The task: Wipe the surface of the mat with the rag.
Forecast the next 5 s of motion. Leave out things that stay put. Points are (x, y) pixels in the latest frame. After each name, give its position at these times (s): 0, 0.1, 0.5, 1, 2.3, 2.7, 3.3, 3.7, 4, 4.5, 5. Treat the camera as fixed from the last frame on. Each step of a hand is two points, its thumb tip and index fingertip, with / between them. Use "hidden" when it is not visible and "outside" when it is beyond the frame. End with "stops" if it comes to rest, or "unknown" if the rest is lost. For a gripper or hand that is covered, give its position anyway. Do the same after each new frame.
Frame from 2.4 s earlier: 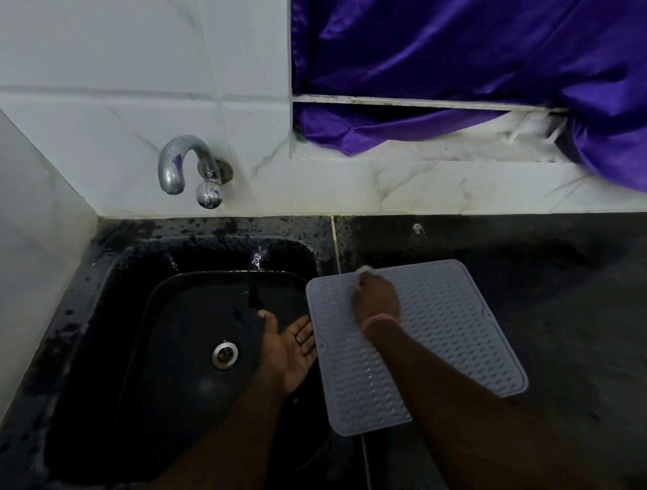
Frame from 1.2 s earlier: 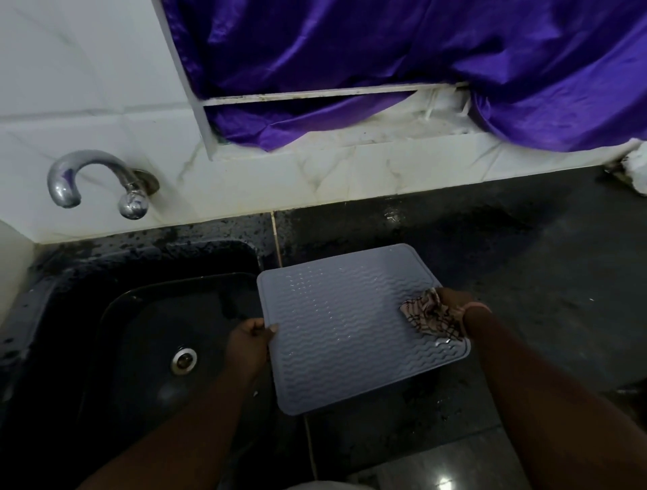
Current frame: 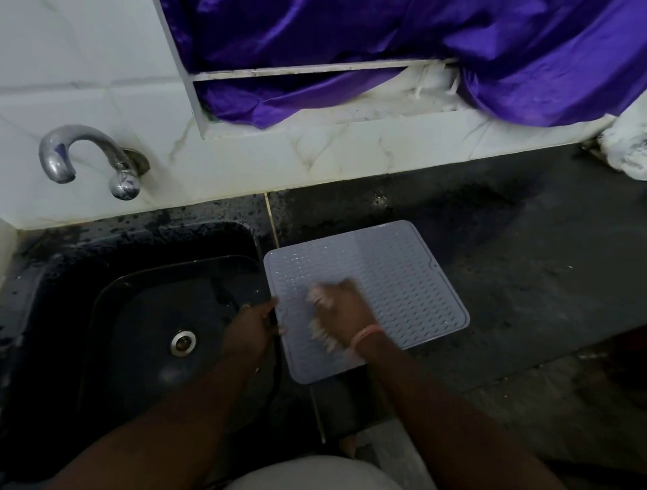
checkered rag: (322, 317) (385, 289) (330, 329) (406, 316) (409, 267) (283, 301) (290, 275) (400, 236) (325, 261) (419, 270) (358, 286)
left hand: (281, 324)/(276, 296) (286, 331)/(274, 297) (287, 348)/(276, 295) (282, 344)/(275, 294) (279, 305)/(273, 266) (271, 294)/(272, 263) (274, 300)/(267, 262) (278, 307)/(259, 259) (284, 298)/(264, 265) (275, 305)/(272, 280) (276, 309)/(271, 279)
right hand: (316, 300)/(318, 291) (384, 275)/(389, 274) (319, 338)/(333, 317) (399, 311)/(410, 307) (408, 253)/(410, 254) (275, 285)/(275, 288) (284, 258)/(299, 251) (398, 226)/(399, 229) (319, 258)/(330, 244) (418, 260)/(423, 258) (356, 268)/(356, 278)

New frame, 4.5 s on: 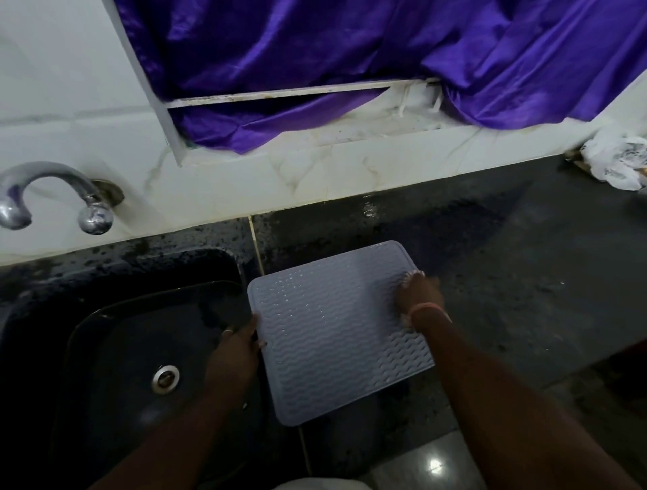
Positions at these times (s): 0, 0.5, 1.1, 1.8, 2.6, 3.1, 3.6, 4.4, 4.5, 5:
checkered rag: (409, 293) (347, 315) (287, 363) (280, 381) (339, 364) (329, 370) (440, 356) (336, 349) (337, 338) (387, 303)
left hand: (261, 338)/(257, 311) (262, 342)/(256, 310) (259, 346)/(255, 310) (261, 346)/(255, 310) (264, 366)/(264, 344) (263, 367)/(270, 338) (267, 367)/(266, 337) (326, 327)/(326, 323) (327, 323)/(327, 319) (350, 306)/(361, 311)
right hand: (408, 283)/(413, 280) (344, 297)/(345, 307) (283, 354)/(283, 355) (275, 373)/(273, 357) (334, 352)/(338, 339) (319, 373)/(332, 352) (438, 345)/(445, 344) (345, 335)/(326, 333) (343, 324)/(338, 314) (373, 302)/(379, 285)

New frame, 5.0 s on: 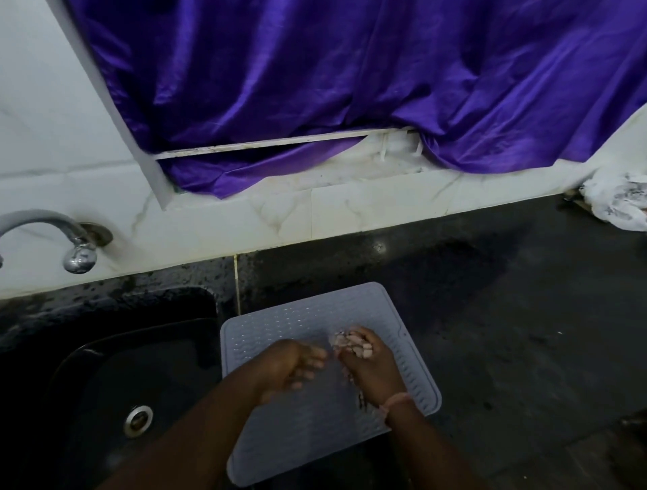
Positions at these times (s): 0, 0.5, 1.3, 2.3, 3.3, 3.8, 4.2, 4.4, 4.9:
checkered rag: (352, 352) (372, 295) (294, 310) (360, 298) (381, 306) (357, 313) (322, 318) (298, 324) (223, 346)
left hand: (313, 353)/(325, 359) (238, 368)/(229, 327) (239, 366)/(227, 322) (242, 365)/(195, 331) (244, 367)/(226, 342) (243, 368)/(222, 328) (243, 367)/(221, 327) (243, 365)/(222, 325) (228, 352)/(222, 329)
right hand: (337, 349)/(344, 332) (366, 294)/(379, 286) (285, 311)/(297, 309) (355, 278)/(358, 279) (383, 302)/(391, 288) (363, 296)/(369, 294) (328, 311)/(332, 306) (302, 319)/(306, 312) (221, 339)/(227, 328)

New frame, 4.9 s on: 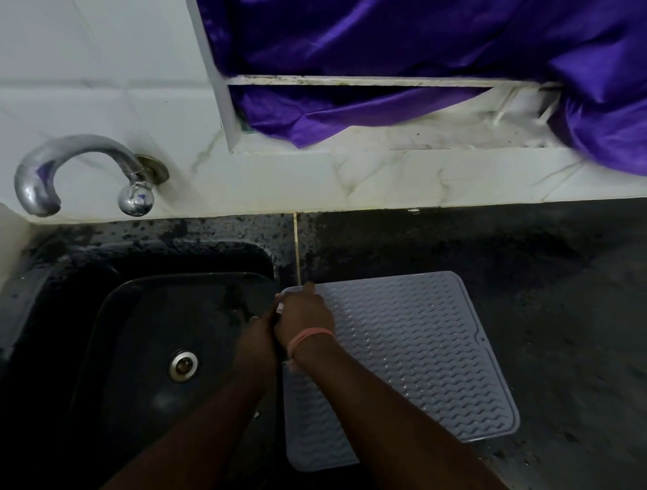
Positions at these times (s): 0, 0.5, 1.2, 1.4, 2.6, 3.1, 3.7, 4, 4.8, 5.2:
checkered rag: (283, 318) (450, 301) (410, 311) (399, 313) (294, 326) (362, 321) (453, 312) (431, 314) (351, 323) (318, 328)
left hand: (290, 327)/(283, 299) (298, 341)/(287, 299) (297, 340)/(289, 304) (298, 341)/(289, 304) (282, 326)/(284, 301) (299, 343)/(288, 297) (295, 341)/(291, 310) (297, 341)/(293, 311) (293, 335)/(291, 311) (293, 336)/(289, 309)
right hand: (282, 311)/(287, 299) (455, 295)/(459, 289) (417, 305)/(422, 295) (402, 309)/(408, 292) (291, 316)/(297, 308) (357, 299)/(351, 295) (460, 312)/(457, 300) (436, 309)/(438, 294) (352, 328)/(354, 304) (320, 332)/(320, 312)

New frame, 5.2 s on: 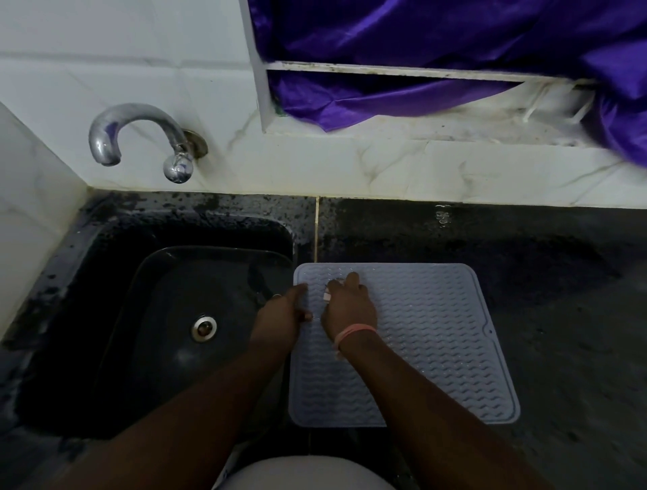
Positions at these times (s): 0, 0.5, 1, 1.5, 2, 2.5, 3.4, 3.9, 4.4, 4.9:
checkered rag: (329, 302) (323, 307) (461, 306) (438, 315) (406, 325) (342, 307) (408, 328) (462, 303) (436, 300) (366, 300)
left hand: (305, 306)/(304, 282) (307, 310)/(300, 291) (304, 313)/(304, 293) stops
right hand: (330, 306)/(332, 288) (323, 294)/(316, 290) (464, 296)/(477, 289) (447, 295)/(448, 296) (404, 299)/(406, 293) (342, 302)/(344, 293) (413, 293)/(406, 297) (464, 311)/(476, 298) (432, 292)/(442, 297) (363, 300)/(374, 292)

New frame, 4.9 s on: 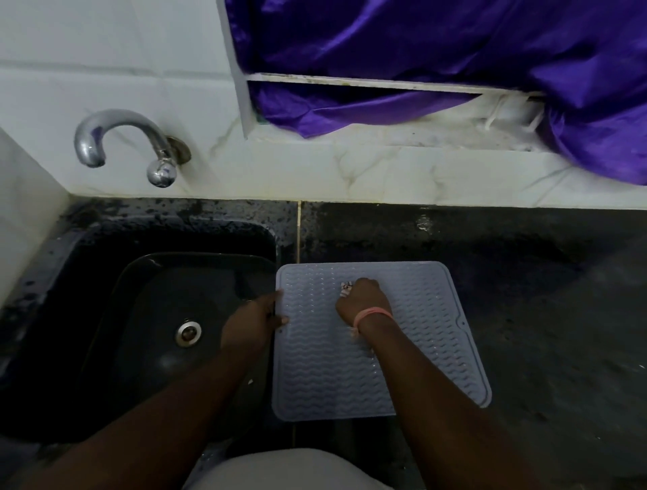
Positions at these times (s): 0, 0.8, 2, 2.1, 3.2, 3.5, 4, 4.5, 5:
checkered rag: (347, 297) (305, 321) (428, 301) (417, 300) (303, 306) (281, 297) (459, 316) (441, 311) (398, 311)
left hand: (287, 315)/(280, 288) (285, 316)/(282, 296) (281, 317)/(287, 297) (283, 317)/(287, 297) (284, 314)/(268, 283) (274, 314)/(249, 279) (282, 319)/(286, 307) stops
right hand: (343, 296)/(354, 289) (283, 305)/(282, 308) (425, 301)/(431, 294) (414, 302)/(421, 296) (296, 312)/(302, 299) (268, 304)/(279, 295) (453, 291)/(465, 290) (430, 305)/(437, 297) (381, 306)/(393, 300)

